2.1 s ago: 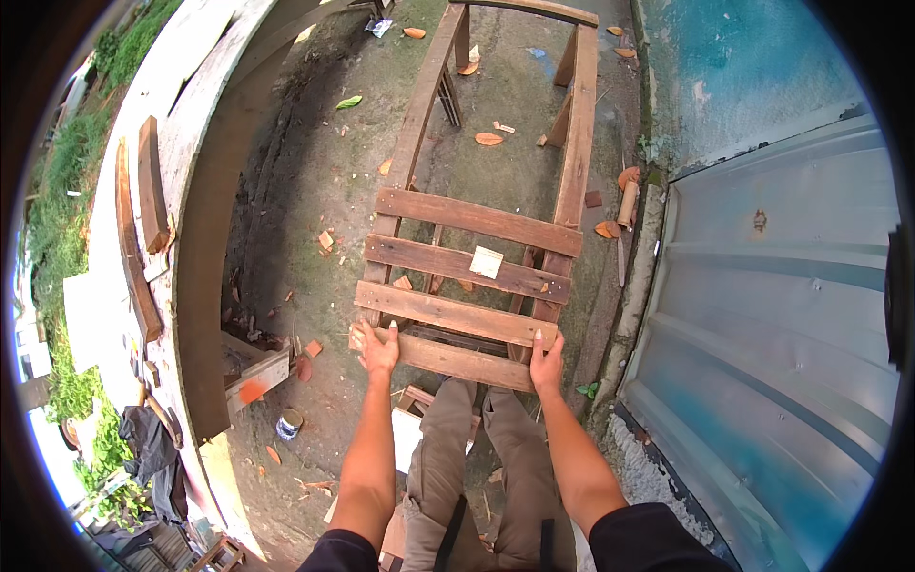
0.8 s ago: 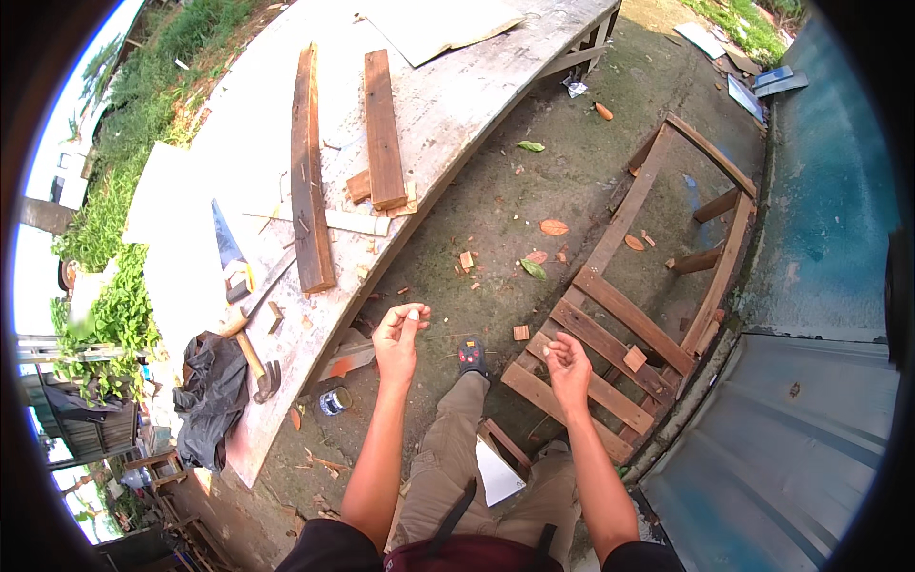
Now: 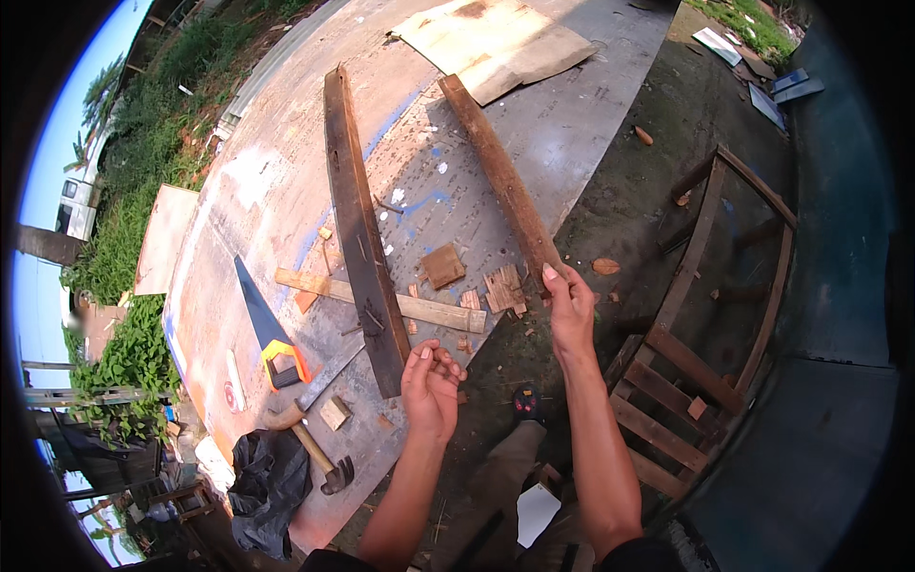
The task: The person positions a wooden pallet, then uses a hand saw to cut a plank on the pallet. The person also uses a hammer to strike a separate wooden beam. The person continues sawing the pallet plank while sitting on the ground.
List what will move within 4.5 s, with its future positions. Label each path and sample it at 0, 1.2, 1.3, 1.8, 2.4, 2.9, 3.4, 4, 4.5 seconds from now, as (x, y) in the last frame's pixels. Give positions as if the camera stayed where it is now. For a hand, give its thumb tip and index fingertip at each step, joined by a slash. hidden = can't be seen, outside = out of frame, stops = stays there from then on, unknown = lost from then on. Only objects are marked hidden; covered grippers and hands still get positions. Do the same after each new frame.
dark brown wooden plank: (503, 179) (701, 362) (704, 357) (699, 341) (700, 341) (695, 338) (700, 339) stops
left hand: (424, 351)/(433, 344) (642, 321)/(627, 318) (648, 317)/(631, 314) (631, 310)/(614, 302) (641, 300)/(628, 293) (651, 297)/(637, 293) (644, 293)/(630, 288) (646, 300)/(641, 305) (642, 300)/(639, 303)
right hand: (547, 269)/(541, 264) (732, 422)/(748, 396) (736, 413)/(751, 389) (734, 393)/(747, 385) (729, 389)/(729, 394) (753, 393)/(749, 396) (753, 388)/(743, 381) (748, 386)/(745, 389) (749, 388)/(745, 390)

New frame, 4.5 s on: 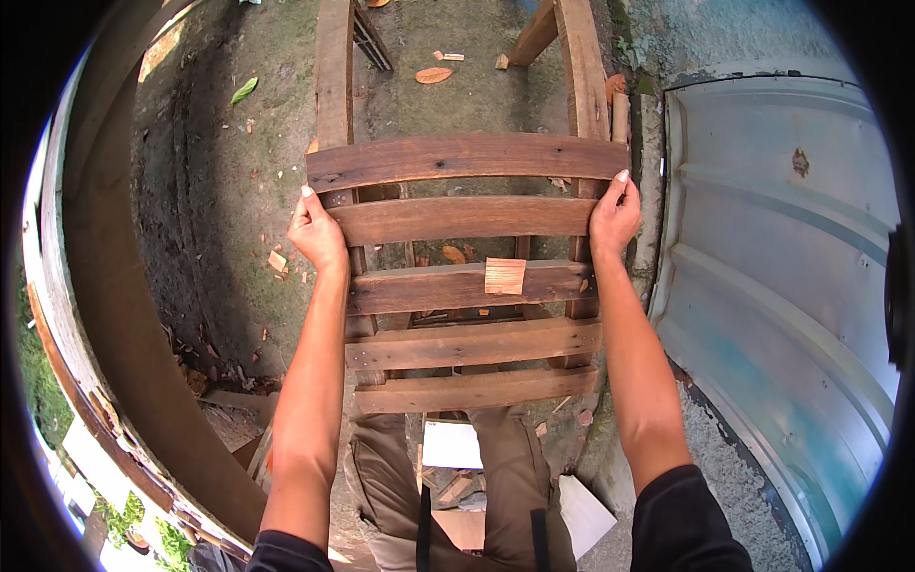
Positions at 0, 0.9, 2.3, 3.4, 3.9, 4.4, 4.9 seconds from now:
dark brown wooden plank: (469, 154) (469, 157) (466, 131) (462, 147) stops
left hand: (303, 188)/(319, 186) (283, 172)/(280, 163) (306, 165)/(306, 161) (304, 178)/(295, 171) (306, 179)/(295, 172) (305, 180)/(299, 173) (309, 177)/(302, 168)
right hand: (621, 172)/(620, 173) (660, 158)/(632, 158) (627, 143)/(615, 147) (628, 161)/(619, 167) stops

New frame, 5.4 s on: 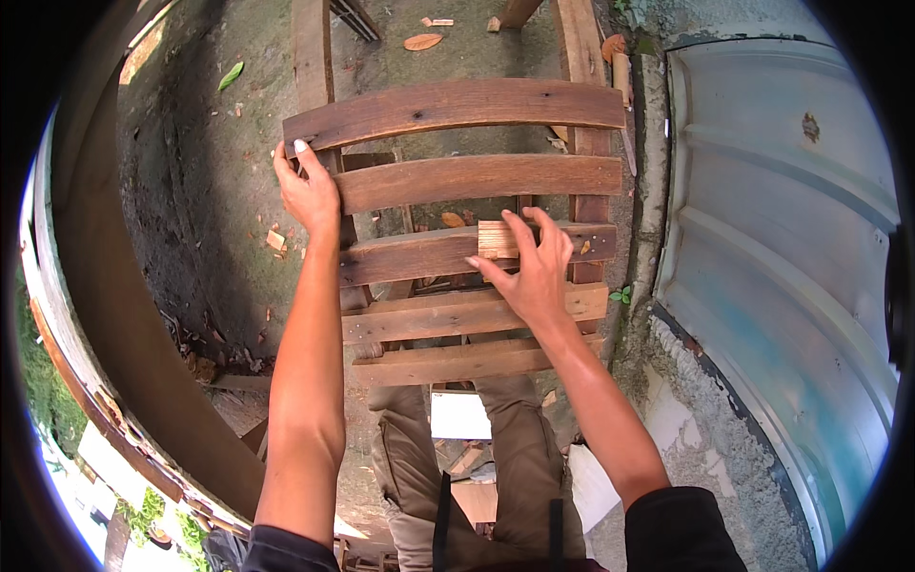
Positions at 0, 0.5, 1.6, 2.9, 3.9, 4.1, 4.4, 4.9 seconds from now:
small square light wood block: (497, 239) (555, 241) (592, 215) (592, 209) (600, 143) (598, 142) (584, 208) (551, 249)
right hand: (486, 248)/(511, 211) (571, 258)/(572, 236) (613, 208)/(605, 212) (609, 212)/(604, 216) (618, 147)/(612, 151) (617, 148)/(615, 153) (607, 206)/(605, 202) (623, 113)/(622, 115)

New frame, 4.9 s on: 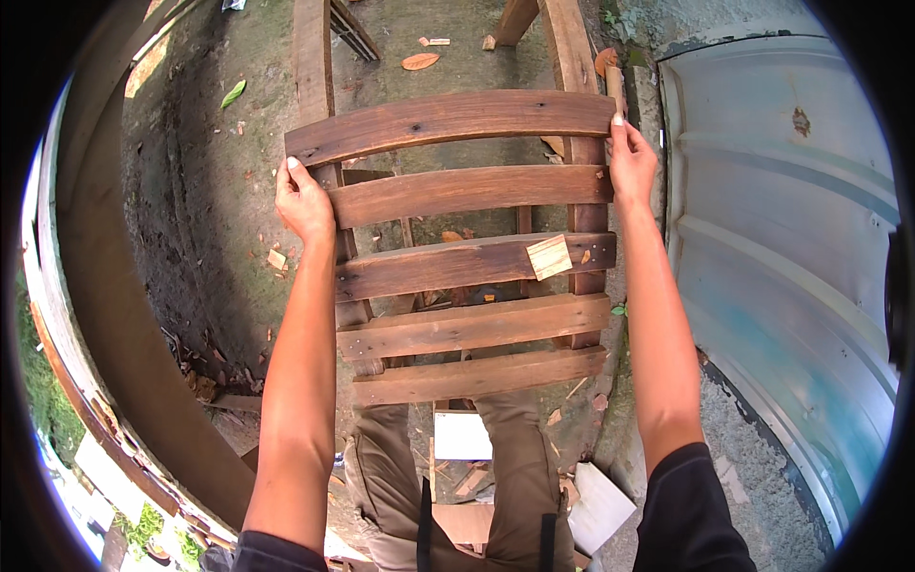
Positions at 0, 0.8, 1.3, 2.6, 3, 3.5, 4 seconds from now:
dark brown wooden plank: (450, 116) (449, 116) (444, 112) (430, 124) stops
hand saw with orange handle: hidden hidden hidden (148, 515) (158, 484) (137, 529) (113, 475)
left hand: (292, 158)/(287, 156) (301, 151)/(303, 145) (303, 145)/(302, 139) (185, 523)/(179, 519) (185, 492)/(190, 497) (163, 531)/(167, 531) (225, 523)/(217, 496)
right hand: (615, 121)/(615, 124) (614, 115)/(610, 122) (619, 111)/(611, 117) (162, 451)/(170, 446) (140, 450)/(155, 448) (175, 507)/(166, 504) (273, 520)/(242, 503)

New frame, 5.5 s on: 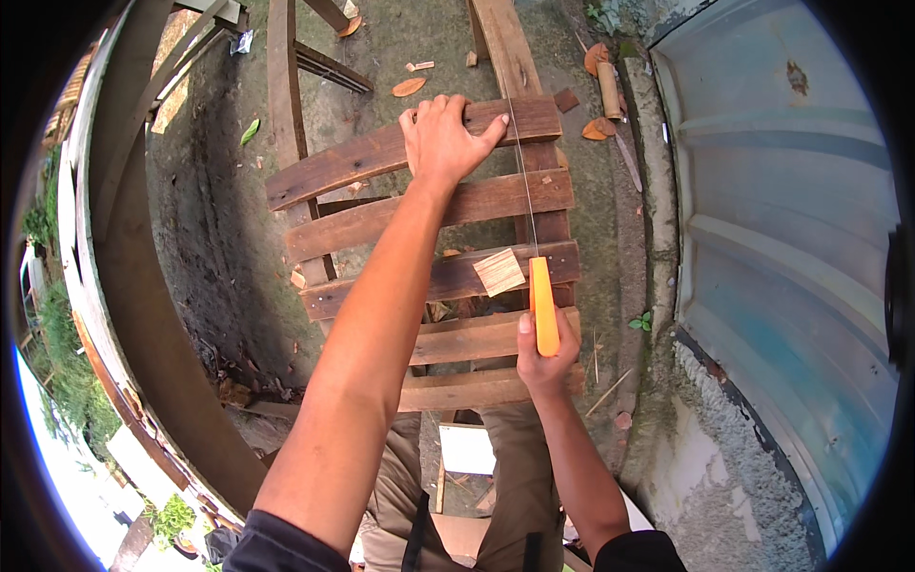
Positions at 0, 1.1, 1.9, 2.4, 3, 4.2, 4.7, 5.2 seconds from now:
hand saw with orange handle: (533, 236) (535, 223) (528, 193) (531, 226) (532, 184) (448, 213) (274, 290) (273, 284)
left hand: (502, 122)/(462, 108) (503, 130)/(466, 116) (505, 131)/(468, 115) (503, 133)/(468, 116) (504, 132)/(467, 115) (396, 167)/(370, 134) (303, 172)/(282, 165) (320, 168)/(307, 161)
right hand: (517, 316)/(528, 322) (529, 308)/(529, 310) (529, 295)/(531, 294) (533, 325)/(537, 305) (536, 296)/(536, 298) (503, 392)/(516, 386) (318, 354)/(335, 366) (313, 340)/(327, 354)

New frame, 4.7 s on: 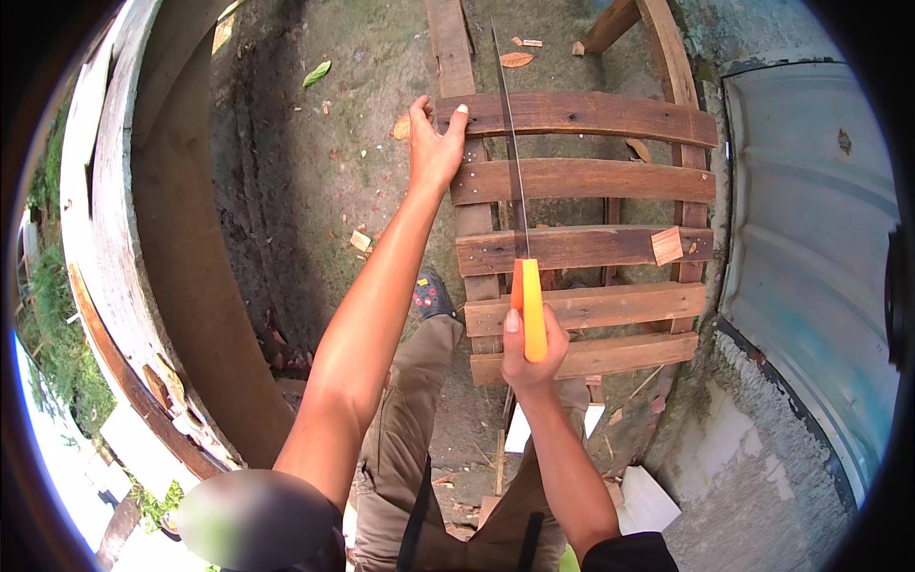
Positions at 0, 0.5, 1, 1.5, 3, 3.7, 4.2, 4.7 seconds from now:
hand saw with orange handle: (520, 222) (501, 217) (496, 219) (499, 221) (497, 231) (503, 175) (499, 178) (503, 201)
left hand: (464, 109)/(420, 99) (481, 111)/(441, 103) (484, 111)/(444, 100) (482, 111)/(448, 102) stops
right hand: (506, 312)/(519, 327) (480, 297)/(493, 314) (476, 298)/(489, 315) (485, 302)/(493, 314) (482, 312)/(486, 319) (493, 267)/(496, 283) (491, 261)/(493, 275) (495, 278)/(497, 285)

